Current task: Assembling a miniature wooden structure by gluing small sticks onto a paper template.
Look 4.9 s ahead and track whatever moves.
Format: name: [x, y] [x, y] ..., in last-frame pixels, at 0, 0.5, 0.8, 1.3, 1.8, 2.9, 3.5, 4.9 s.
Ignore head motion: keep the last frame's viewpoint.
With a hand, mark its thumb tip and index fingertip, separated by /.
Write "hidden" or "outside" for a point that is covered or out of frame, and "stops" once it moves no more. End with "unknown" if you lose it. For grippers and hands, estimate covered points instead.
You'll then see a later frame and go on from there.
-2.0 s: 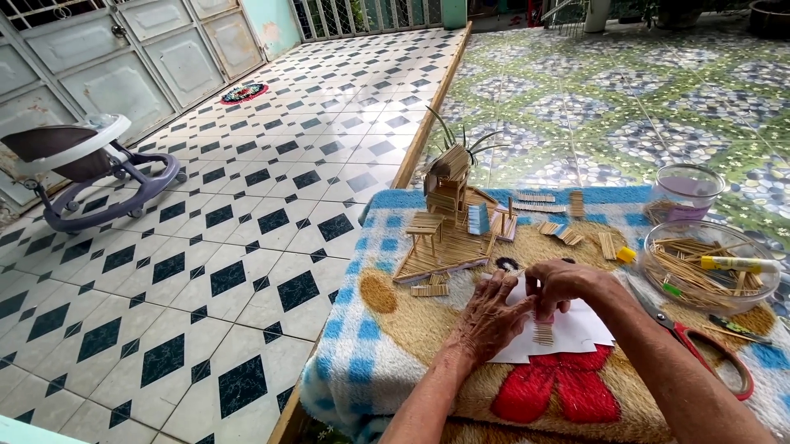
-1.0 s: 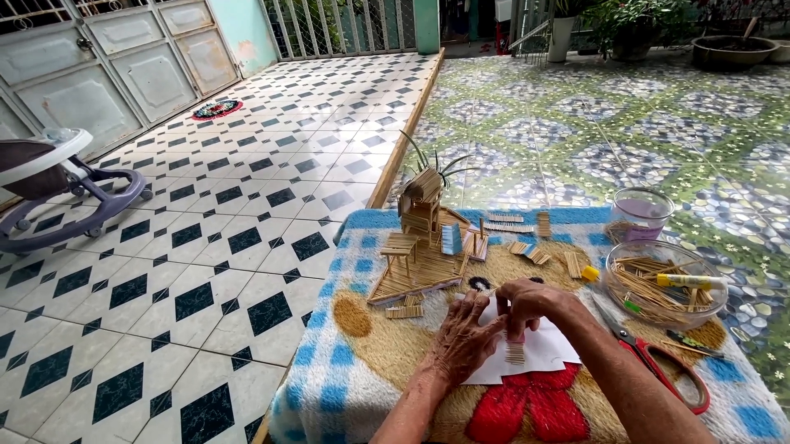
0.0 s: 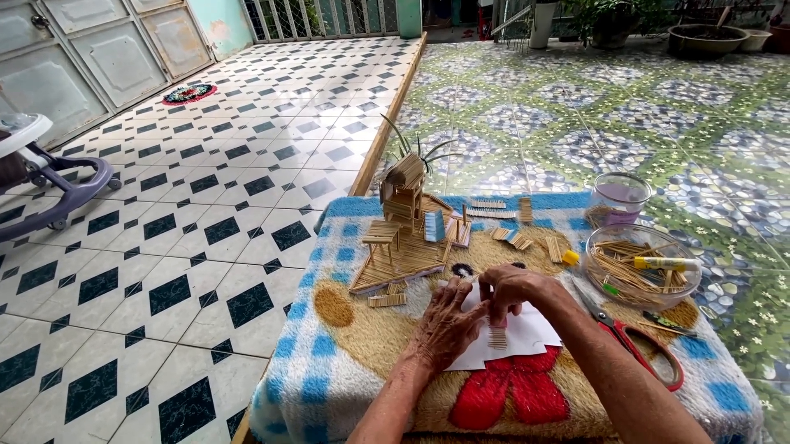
pink rectangular block: [497, 319] [498, 320] [497, 309] [495, 310] [503, 295] [563, 297] [556, 288] hidden
left hand: [477, 322]/[493, 301] [480, 322]/[489, 306] [481, 319]/[491, 303] [485, 320]/[492, 300] [474, 314]/[480, 291] [419, 279]/[414, 260] [306, 235]/[313, 230] [305, 233]/[314, 231]
right hand: [496, 324]/[486, 304] [496, 327]/[487, 305] [505, 306]/[499, 289] [498, 330]/[492, 291] [505, 313]/[506, 279] [570, 314]/[569, 285] [563, 313]/[558, 285] [515, 302]/[509, 293]

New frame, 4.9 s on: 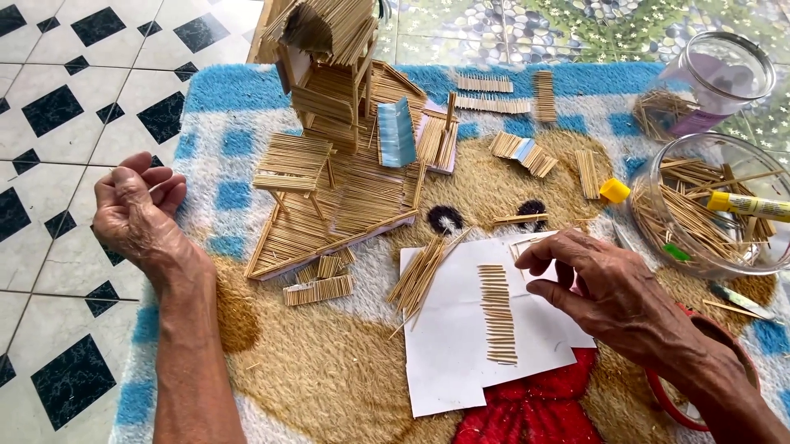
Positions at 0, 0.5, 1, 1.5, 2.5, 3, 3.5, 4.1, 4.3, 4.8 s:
left hand: [120, 171]/[147, 162] [121, 169]/[147, 161] [124, 169]/[150, 160] [122, 168]/[150, 161] [126, 166]/[155, 157] [128, 166]/[156, 156] [127, 165]/[156, 155] [82, 176]/[111, 168] [71, 210]/[93, 202] [404, 342]/[388, 325]
right hand: [533, 287]/[527, 273] [502, 235]/[499, 230] [479, 217]/[468, 225] [487, 210]/[457, 223] [471, 221]/[461, 228] [465, 235]/[429, 237] [464, 252]/[436, 267] [589, 339]/[578, 327] [643, 368]/[635, 355] [651, 428]/[644, 410]

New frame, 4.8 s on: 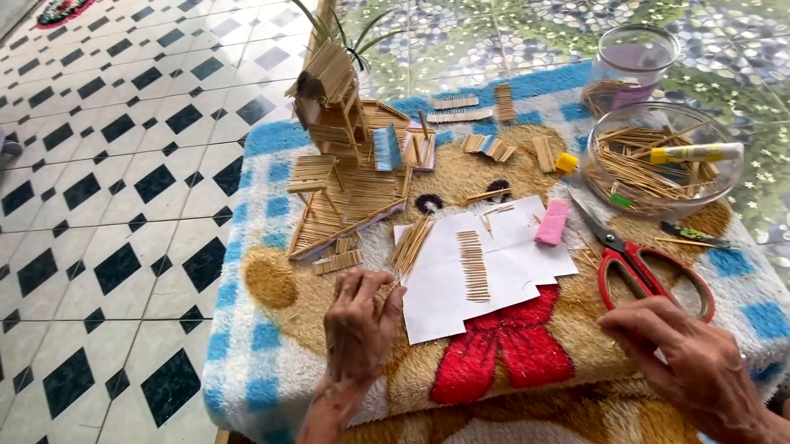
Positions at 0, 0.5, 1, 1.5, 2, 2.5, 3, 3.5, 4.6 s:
small thin wooden stick: hidden hidden hidden [509, 357] [473, 326] [443, 299] [444, 299] [445, 297] [479, 325]
left hand: [403, 291]/[390, 279] [392, 284]/[392, 291] [399, 292]/[402, 295] [509, 350]/[497, 352] [478, 325]/[471, 328] [442, 304]/[438, 305] [442, 305]/[438, 305] [444, 304]/[440, 303] [467, 320]/[469, 324]
right hand: [609, 337]/[601, 323] [570, 355]/[561, 338] [570, 348]/[562, 339] [533, 356]/[520, 347] [523, 318]/[519, 310] [495, 199]/[499, 200] [502, 201]/[501, 197] [521, 200]/[519, 207] [517, 339]/[505, 322]

